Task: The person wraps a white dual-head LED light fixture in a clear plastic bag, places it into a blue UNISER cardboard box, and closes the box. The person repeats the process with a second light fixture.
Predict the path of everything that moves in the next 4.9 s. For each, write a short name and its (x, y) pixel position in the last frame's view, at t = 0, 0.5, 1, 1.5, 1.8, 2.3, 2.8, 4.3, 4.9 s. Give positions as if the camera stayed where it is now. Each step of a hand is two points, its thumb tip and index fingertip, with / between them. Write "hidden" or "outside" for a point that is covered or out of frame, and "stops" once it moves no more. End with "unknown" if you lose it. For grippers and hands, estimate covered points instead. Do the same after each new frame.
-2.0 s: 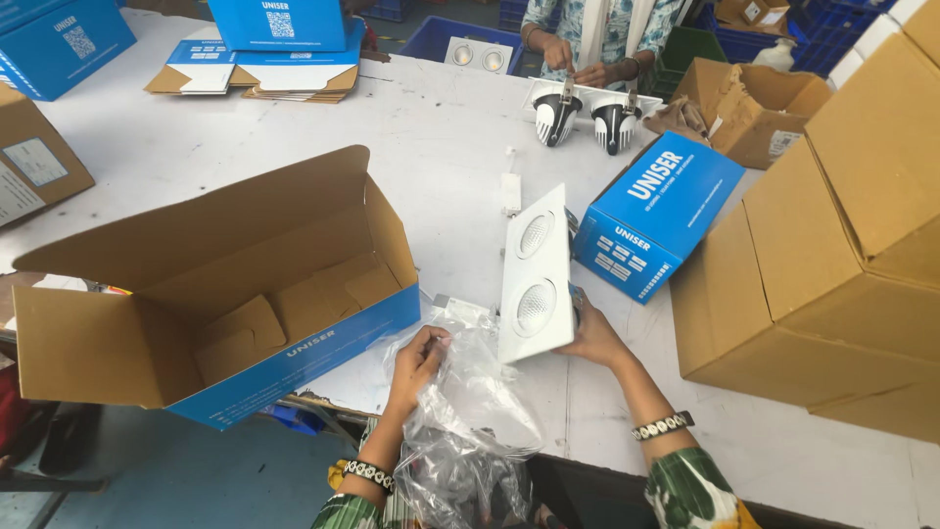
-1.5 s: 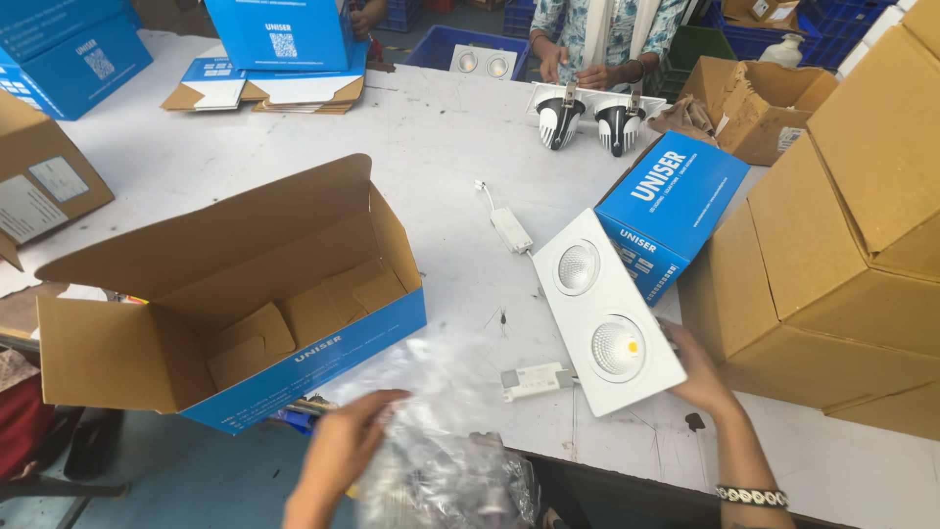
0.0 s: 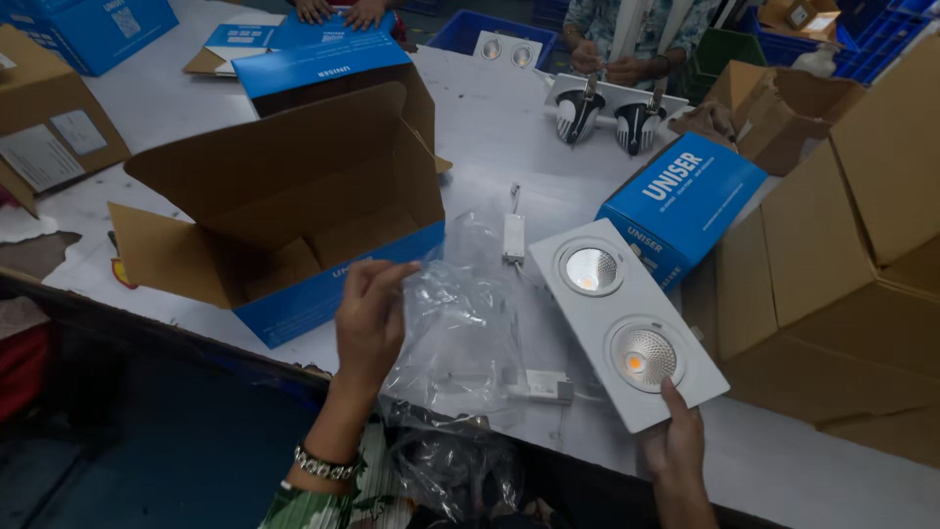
white dual-head LED light fixture: (626, 323) (673, 280) (744, 246) (677, 333) (723, 353) (634, 358) (628, 339) (581, 321) (593, 325)
clear plastic bag: (452, 326) (437, 316) (466, 310) (482, 336) (501, 225) (526, 210) (525, 162) (529, 177) (556, 201)
left hand: (395, 287)/(408, 266) (377, 264)/(386, 245) (409, 260)/(426, 245) (494, 277)/(482, 273) (527, 136)/(518, 131) (610, 217)/(607, 203) (618, 214)/(616, 209) (660, 299)/(656, 293) (541, 318)/(531, 303)
right hand: (666, 384)/(665, 366) (728, 377)/(714, 346) (785, 369)/(803, 319) (727, 430)/(736, 387) (766, 464)/(780, 414) (702, 445)/(701, 408) (660, 435)/(671, 402) (613, 416)/(622, 388) (626, 410)/(639, 379)

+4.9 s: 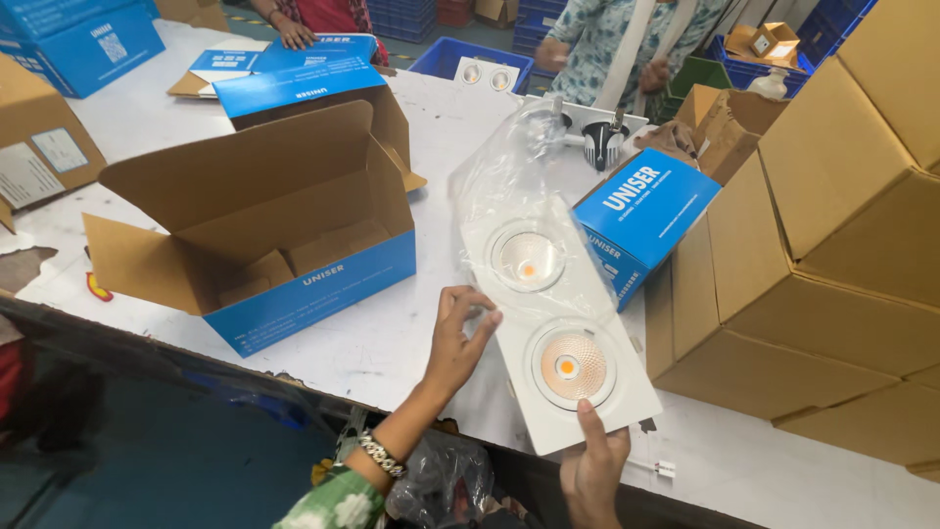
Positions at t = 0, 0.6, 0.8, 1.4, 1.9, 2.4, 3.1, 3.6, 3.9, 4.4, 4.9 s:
white dual-head LED light fixture: (555, 323) (557, 322) (563, 323) (545, 317) (519, 324) (504, 341) (466, 365) (472, 364) (470, 362) (468, 351) (465, 354)
clear plastic bag: (517, 206) (515, 223) (515, 231) (496, 230) (472, 252) (450, 284) (418, 290) (420, 278) (415, 282) (410, 271) (410, 271)
left hand: (502, 315)/(493, 301) (498, 311)/(493, 306) (501, 335)/(499, 331) (493, 357)/(488, 357) (440, 302)/(418, 279) (476, 357)/(502, 355) (392, 367)/(404, 361) (425, 361)/(435, 355) (427, 380)/(438, 373) (406, 382)/(412, 369) (403, 340)/(389, 324)
right hand: (585, 403)/(599, 374) (579, 401)/(599, 372) (583, 397)/(604, 366) (576, 395)/(588, 367) (544, 408)/(549, 388) (541, 437)/(522, 387) (533, 439)/(505, 415) (613, 448)/(634, 426) (612, 366)/(610, 345) (417, 366)/(415, 359) (522, 252)/(536, 249)

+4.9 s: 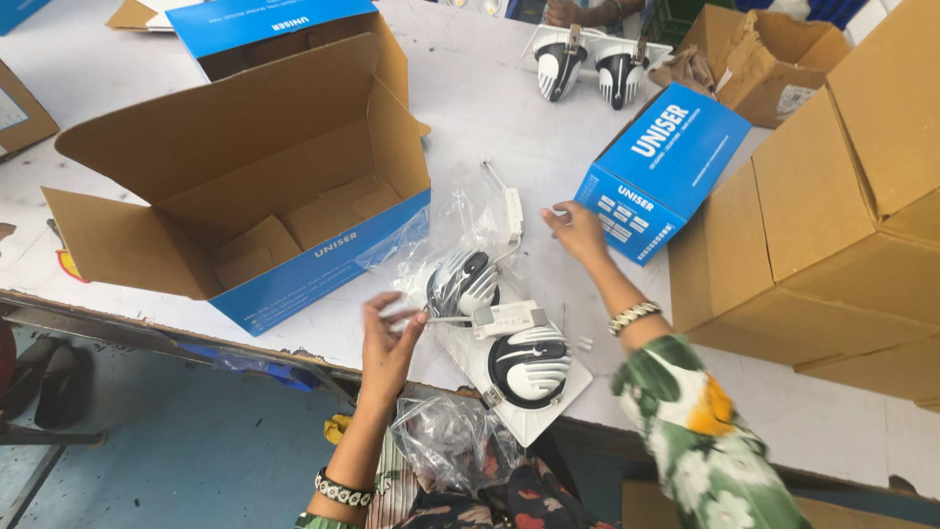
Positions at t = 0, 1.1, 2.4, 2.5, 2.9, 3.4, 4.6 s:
white dual-head LED light fixture: (496, 331) (497, 337) (495, 338) (494, 337) (493, 334) (494, 335) (504, 349)
clear plastic bag: (438, 253) (438, 253) (438, 253) (438, 253) (438, 253) (440, 247) (466, 244)
left hand: (430, 319)/(412, 303) (482, 379)/(473, 351) (472, 350)/(462, 315) (476, 344)/(466, 307) (488, 339)/(483, 297) (487, 338)/(486, 296) (475, 342)/(467, 312)
right hand: (541, 215)/(554, 210) (519, 332)/(501, 305) (533, 296)/(528, 304) (533, 291)/(525, 299) (546, 282)/(540, 271) (493, 259)/(494, 247) (604, 349)/(600, 348)

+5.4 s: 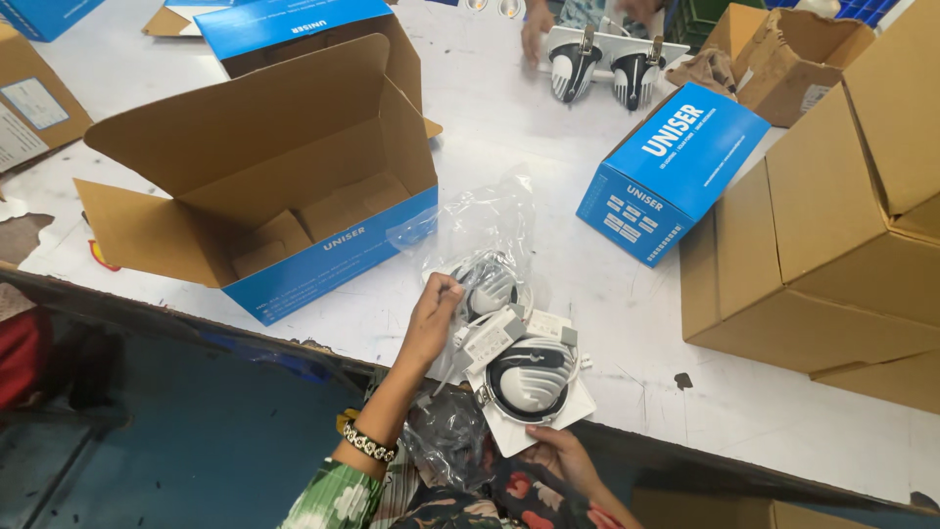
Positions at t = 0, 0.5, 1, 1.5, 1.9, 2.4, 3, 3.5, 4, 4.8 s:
white dual-head LED light fixture: (511, 345) (507, 334) (505, 338) (501, 350) (497, 345) (511, 331) (524, 320) (519, 310) (502, 305) (494, 308)
clear plastic bag: (473, 247) (464, 242) (477, 234) (458, 244) (456, 248) (497, 259) (495, 265) (476, 269) (472, 268) (510, 255)
left hand: (459, 285)/(459, 289) (446, 295)/(441, 273) (488, 238)/(488, 230) (502, 275)/(519, 259) (566, 292)/(560, 282) (465, 290)/(456, 275) (436, 298)/(439, 304) (446, 343)/(436, 337) (481, 308)/(478, 287) (596, 264)/(599, 257)
right hand: (532, 426)/(513, 421) (535, 424)/(520, 402) (527, 417)/(512, 400) (521, 424)/(506, 398) (518, 425)/(501, 409) (525, 416)/(511, 399) (545, 408)/(537, 384) (543, 390)/(537, 365) (514, 382)/(515, 352) (503, 377)/(494, 351)

